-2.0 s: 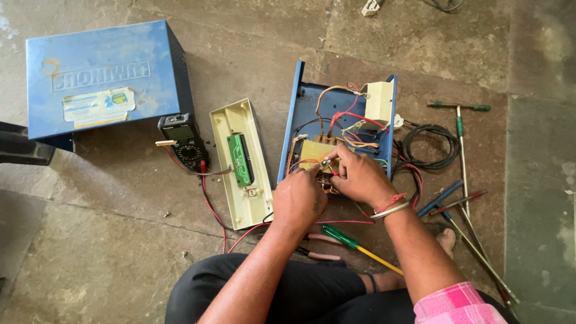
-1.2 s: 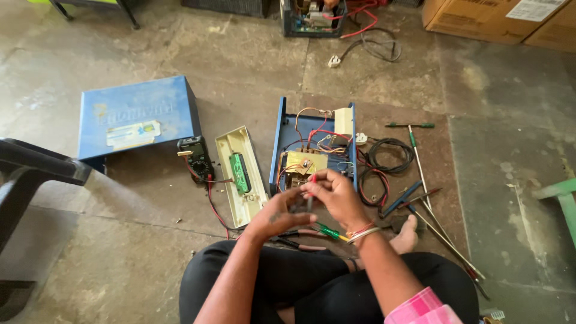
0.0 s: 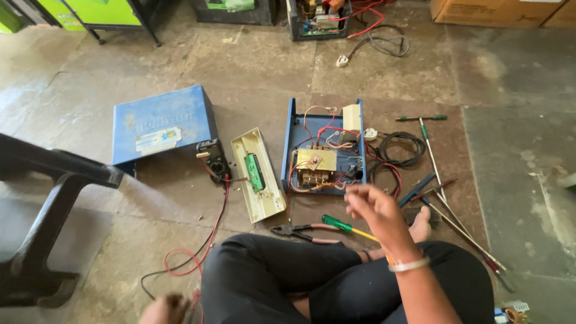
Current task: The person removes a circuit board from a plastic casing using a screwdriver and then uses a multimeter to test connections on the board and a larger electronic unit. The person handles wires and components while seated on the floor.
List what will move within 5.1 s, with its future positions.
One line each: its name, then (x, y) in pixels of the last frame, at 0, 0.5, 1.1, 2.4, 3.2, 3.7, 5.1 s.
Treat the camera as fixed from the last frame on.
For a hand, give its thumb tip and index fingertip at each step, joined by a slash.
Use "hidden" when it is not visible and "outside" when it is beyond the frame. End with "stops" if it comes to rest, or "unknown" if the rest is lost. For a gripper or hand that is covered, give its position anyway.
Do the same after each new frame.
small brown circuit board: (315, 162) (315, 162) (315, 162) (315, 162) (305, 160) (317, 181) (315, 187)
left hand: (179, 276)/(176, 270) (195, 210)/(196, 206) (201, 189)/(200, 186) (306, 205)/(302, 207) (309, 166)/(300, 156) (314, 195)/(305, 173) (318, 193)/(310, 171)
right hand: (353, 197)/(348, 192) (329, 203)/(331, 195) (319, 199)/(321, 191) (350, 187)/(346, 182) (332, 170)/(330, 162) (321, 182)/(316, 176) (320, 187)/(315, 176)

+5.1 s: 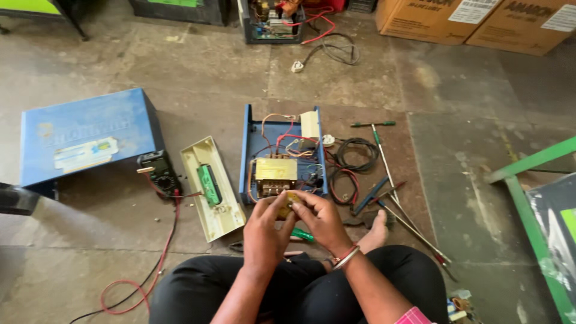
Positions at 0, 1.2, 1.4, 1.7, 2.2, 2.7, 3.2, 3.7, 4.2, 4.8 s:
cream plastic panel casing: (212, 188) (212, 188) (212, 188) (212, 188) (212, 188) (212, 188) (215, 185) (199, 179) (281, 233) (277, 225)
green and orange LED circuit board with ribbon cable: (208, 184) (208, 184) (208, 184) (208, 184) (208, 184) (208, 184) (208, 184) (195, 176) (276, 221) (272, 217)
yellow screwdriver with green handle: (309, 238) (309, 238) (309, 238) (309, 238) (309, 238) (295, 235) (304, 235) (322, 208) (442, 309) (330, 285)
small brown circuit board: (288, 203) (294, 200) (291, 200) (293, 198) (111, 217) hidden hidden hidden hidden hidden
left hand: (296, 213)/(286, 190) (290, 213)/(284, 190) (290, 212)/(284, 190) (289, 209)/(284, 191) (107, 222)/(109, 215) (172, 263)/(170, 255) (207, 209)/(205, 211) (192, 212)/(193, 193) (279, 257)/(275, 237) (285, 249)/(274, 235)
right hand: (295, 205)/(288, 193) (297, 203)/(291, 193) (296, 204)/(290, 193) (302, 197)/(293, 191) (282, 230)/(283, 215) (283, 242)/(282, 225) (303, 235)/(308, 223) (323, 213)/(322, 204) outside outside

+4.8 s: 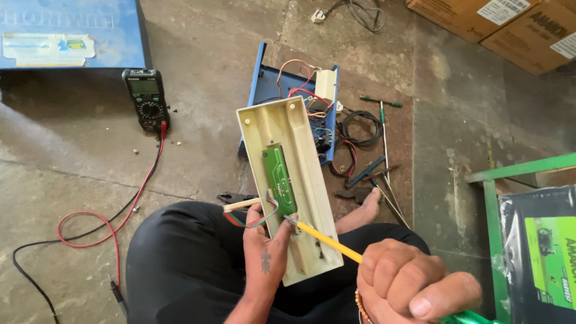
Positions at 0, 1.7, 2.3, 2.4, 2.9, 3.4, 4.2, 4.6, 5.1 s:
cream plastic panel casing: (290, 190) (286, 185) (293, 186) (292, 187) (290, 187) (289, 190) (297, 196) (300, 197) (303, 196)
green and orange LED circuit board with ribbon cable: (280, 181) (279, 177) (285, 177) (284, 178) (282, 178) (282, 183) (288, 186) (293, 185) (295, 184)
yellow screwdriver with green handle: (360, 259) (385, 281) (410, 292) (407, 290) (401, 288) (383, 272) (395, 259) (384, 246) (385, 223)
right hand: (429, 313)/(423, 304) (406, 278)/(418, 304) (454, 295)/(456, 311) (453, 291)/(456, 310) (448, 291)/(454, 306) (438, 298)/(434, 311) (433, 272)/(405, 247) (404, 264)/(368, 243) (385, 247)/(368, 221)

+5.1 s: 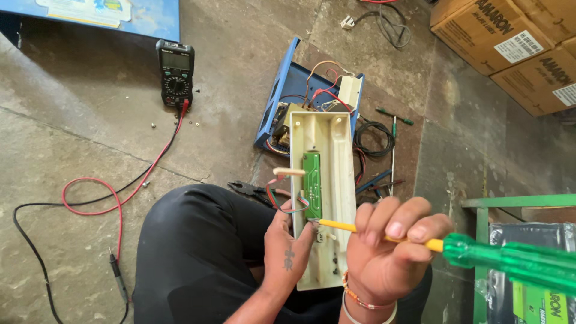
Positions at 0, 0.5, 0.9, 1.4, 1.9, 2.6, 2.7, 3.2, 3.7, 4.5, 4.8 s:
cream plastic panel casing: (324, 200) (321, 202) (325, 202) (329, 204) (333, 213) stops
green and orange LED circuit board with ribbon cable: (312, 185) (312, 187) (315, 187) (318, 190) (325, 197) stops
yellow screwdriver with green handle: (432, 244) (427, 231) (429, 239) (486, 236) (472, 200) (484, 207) (482, 209) (449, 197) (432, 212) (434, 216) (436, 216)
left hand: (313, 223)/(306, 202) (314, 222)/(308, 203) (316, 224)/(308, 203) (319, 227)/(309, 204) (321, 228)/(311, 206) (326, 234)/(316, 214) (326, 234)/(316, 214) (323, 232)/(312, 209) stops
right hand: (428, 268)/(409, 238) (434, 243)/(401, 220) (444, 230)/(399, 223) (512, 245)/(442, 217) (499, 214)/(413, 191) (509, 220)/(427, 194) (504, 221)/(426, 192) (520, 222)/(561, 172) outside outside/(574, 259) outside/(553, 257)

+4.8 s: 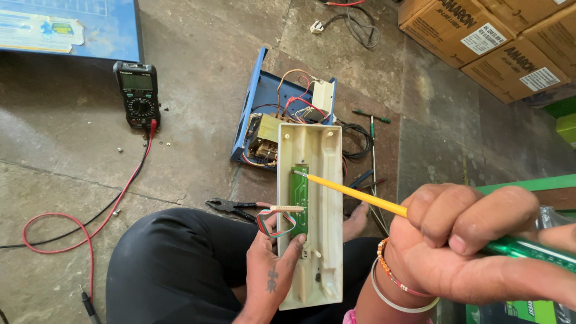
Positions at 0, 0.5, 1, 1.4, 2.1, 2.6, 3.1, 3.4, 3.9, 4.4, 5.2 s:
cream plastic panel casing: (311, 215) (310, 216) (314, 219) (316, 220) (319, 223) (318, 225) (324, 231) (326, 233) (325, 231) (315, 222) (319, 226)
green and orange LED circuit board with ribbon cable: (299, 202) (299, 202) (302, 205) (305, 205) (308, 208) (307, 209) (312, 216) (314, 217) (312, 216) (298, 209) (303, 211)
yellow screwdriver with green handle: (401, 211) (425, 204) (408, 197) (402, 197) (381, 198) (380, 194) (402, 176) (397, 169) (479, 169) (350, 206) (373, 216)
left hand: (300, 237)/(289, 215) (301, 238)/(289, 216) (304, 240)/(295, 217) (306, 243)/(298, 218) (309, 245)/(302, 218) (309, 246)/(302, 222) (312, 248)/(307, 227) (314, 251)/(307, 229) (311, 250)/(302, 226) (300, 241)/(292, 222) (306, 247)/(291, 222)
right hand: (547, 285)/(511, 239) (548, 291)/(510, 239) outside/(526, 220) (560, 217)/(512, 214) outside/(494, 221) (544, 245)/(470, 192) (411, 195)/(374, 172) (412, 175)/(372, 163) (497, 184)/(440, 167) (348, 211)/(349, 205) (304, 198)/(311, 176)

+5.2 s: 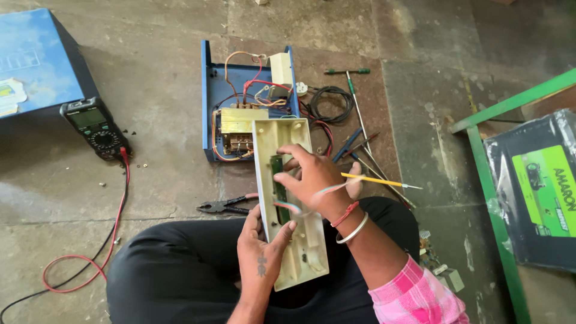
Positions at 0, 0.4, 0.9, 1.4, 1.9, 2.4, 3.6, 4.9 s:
cream plastic panel casing: (290, 203) (285, 203) (281, 201) (267, 197) (16, 204) (26, 244) (48, 240) (48, 240)
green and orange LED circuit board with ribbon cable: (280, 190) (278, 190) (293, 194) (305, 192) (326, 177) (310, 189) (250, 194) (281, 227)
left hand: (293, 224)/(275, 203) (289, 225)/(270, 202) (276, 218)/(268, 201) (247, 213)/(257, 200) outside/(14, 217) (26, 230)/(22, 222) (251, 203)/(250, 195) (281, 229)/(274, 222)
right hand: (278, 177)/(280, 152) (272, 186)/(284, 164) (294, 184)/(297, 147) (312, 171)/(295, 148) (344, 164)/(328, 125) (325, 178)/(310, 141) (276, 202)/(273, 176) (302, 210)/(306, 201)

